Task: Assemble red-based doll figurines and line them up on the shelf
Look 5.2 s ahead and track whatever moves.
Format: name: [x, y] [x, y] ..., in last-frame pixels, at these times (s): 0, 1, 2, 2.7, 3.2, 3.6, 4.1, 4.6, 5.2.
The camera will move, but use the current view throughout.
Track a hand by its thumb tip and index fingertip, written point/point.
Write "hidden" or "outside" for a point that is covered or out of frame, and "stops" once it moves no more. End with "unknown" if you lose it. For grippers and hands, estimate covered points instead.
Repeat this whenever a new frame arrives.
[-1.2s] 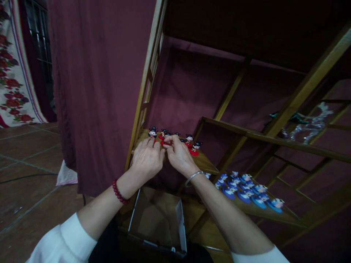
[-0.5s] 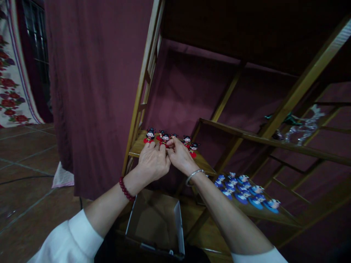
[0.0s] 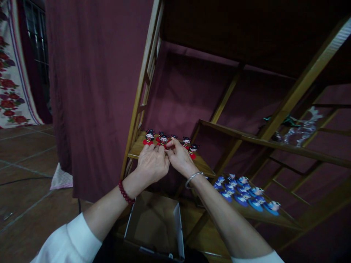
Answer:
left hand: [167, 156]/[163, 154] [175, 163]/[174, 161] [185, 167]/[179, 157] [186, 168]/[178, 157] [186, 169]/[181, 162] [195, 175]/[189, 165] [198, 176]/[193, 163] stops
right hand: [170, 151]/[166, 148] [178, 154]/[173, 150] [185, 158]/[180, 153] [185, 158]/[180, 153] [194, 160]/[191, 156] [204, 165]/[199, 158] stops

